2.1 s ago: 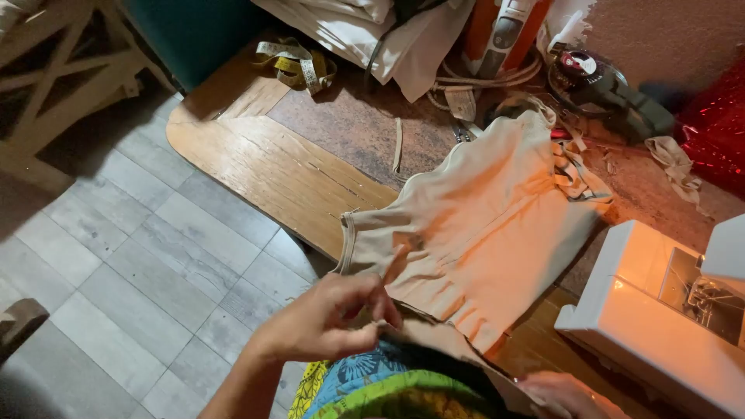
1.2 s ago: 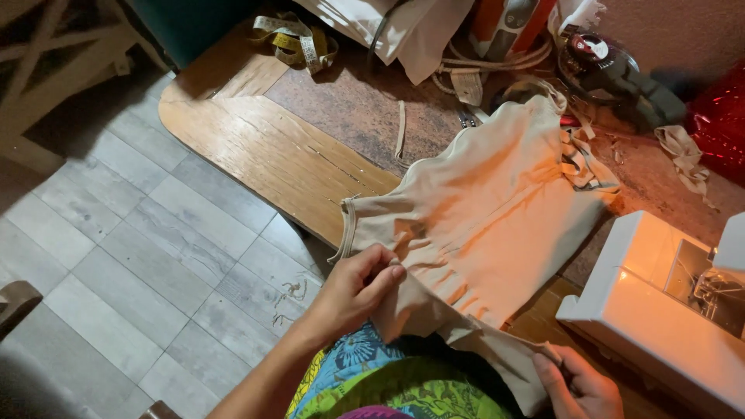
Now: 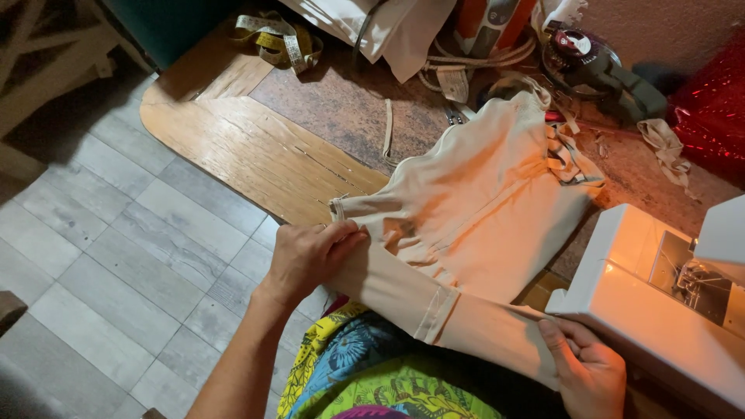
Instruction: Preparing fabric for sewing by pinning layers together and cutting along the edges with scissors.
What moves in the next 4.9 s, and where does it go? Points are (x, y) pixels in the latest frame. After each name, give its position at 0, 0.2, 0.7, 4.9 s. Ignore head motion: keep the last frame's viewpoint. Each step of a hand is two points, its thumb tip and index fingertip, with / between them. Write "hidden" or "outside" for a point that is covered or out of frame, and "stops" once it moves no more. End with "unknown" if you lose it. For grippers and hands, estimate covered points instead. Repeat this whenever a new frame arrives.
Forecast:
beige garment with straps: (480, 204) (480, 204) (480, 204) (483, 260)
wide beige fabric band: (436, 312) (433, 311) (419, 300) (276, 95)
left hand: (358, 234)/(353, 233) (353, 232)/(348, 232) (326, 217)/(321, 215) (460, 242)/(459, 209)

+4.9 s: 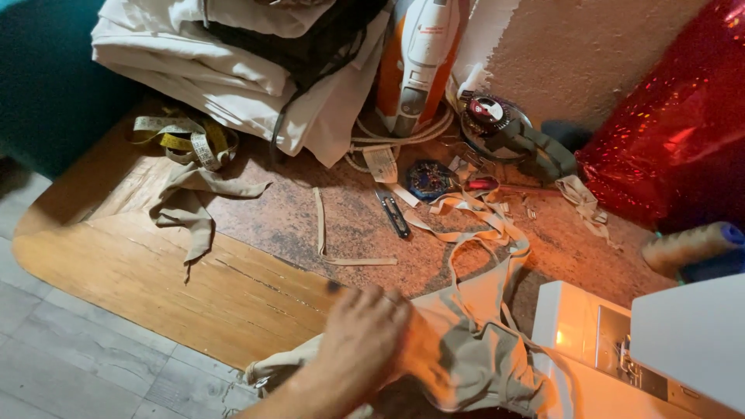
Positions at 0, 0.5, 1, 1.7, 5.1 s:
beige garment with straps: (436, 349) (415, 355) (426, 357) (402, 351) (410, 270)
thin bent beige fabric strip: (322, 247) (317, 204) (298, 195) stops
left hand: (409, 342)/(403, 306) (338, 241)/(338, 241) (462, 322)/(488, 303) (523, 353)/(516, 358) (382, 203)/(375, 177)

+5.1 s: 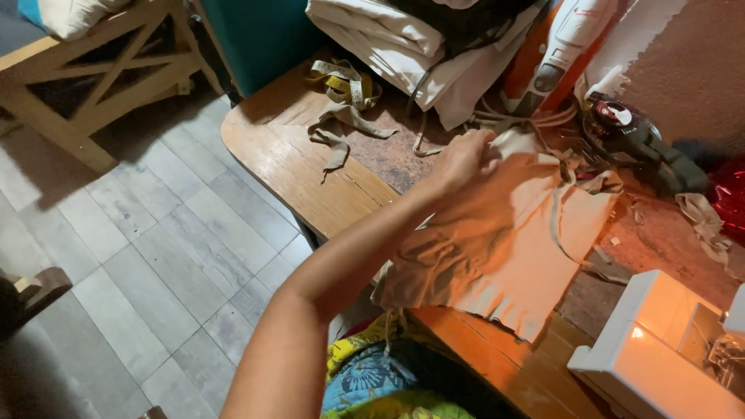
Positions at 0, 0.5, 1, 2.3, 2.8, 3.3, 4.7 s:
left hand: (496, 165)/(495, 143) (391, 295)/(398, 281) (392, 296)/(396, 295) (455, 236)/(465, 237) (454, 226)/(462, 230) (449, 199)/(450, 201) (445, 181)/(447, 181)

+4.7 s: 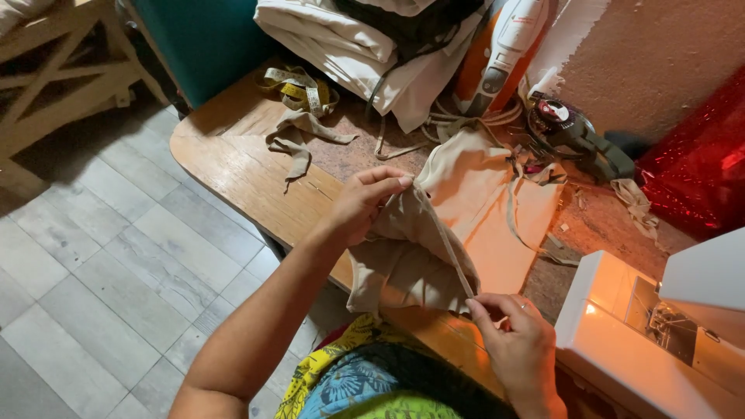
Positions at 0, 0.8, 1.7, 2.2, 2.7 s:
left hand: (408, 182)/(410, 182) (403, 183)/(402, 186) (413, 193)/(414, 196) (414, 235)/(420, 239) (418, 247)/(420, 255)
right hand: (472, 305)/(473, 305) (482, 304)/(487, 306) (477, 302)/(474, 296) (433, 269)/(439, 255) (429, 279)/(434, 283)

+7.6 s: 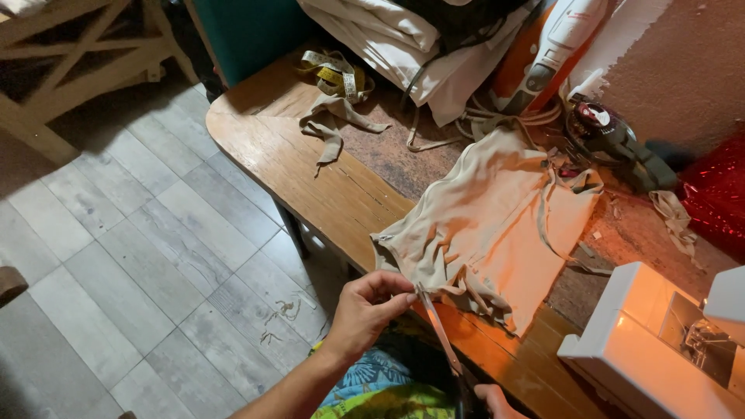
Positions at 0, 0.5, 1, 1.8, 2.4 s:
black-handled scissors: hidden (506, 358) (474, 280) (478, 292) (458, 280)
left hand: (415, 298)/(413, 290) (419, 299)/(413, 289) (416, 307)/(419, 301) (413, 305)/(418, 299) (414, 312)/(422, 304)

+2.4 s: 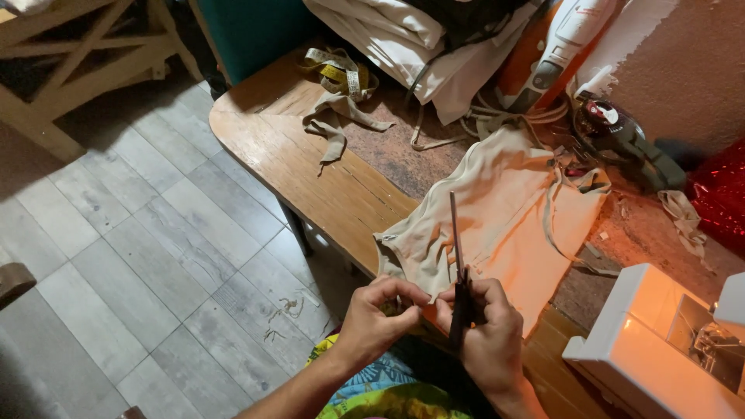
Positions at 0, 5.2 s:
left hand: (416, 311)/(425, 302) (382, 310)/(400, 338)

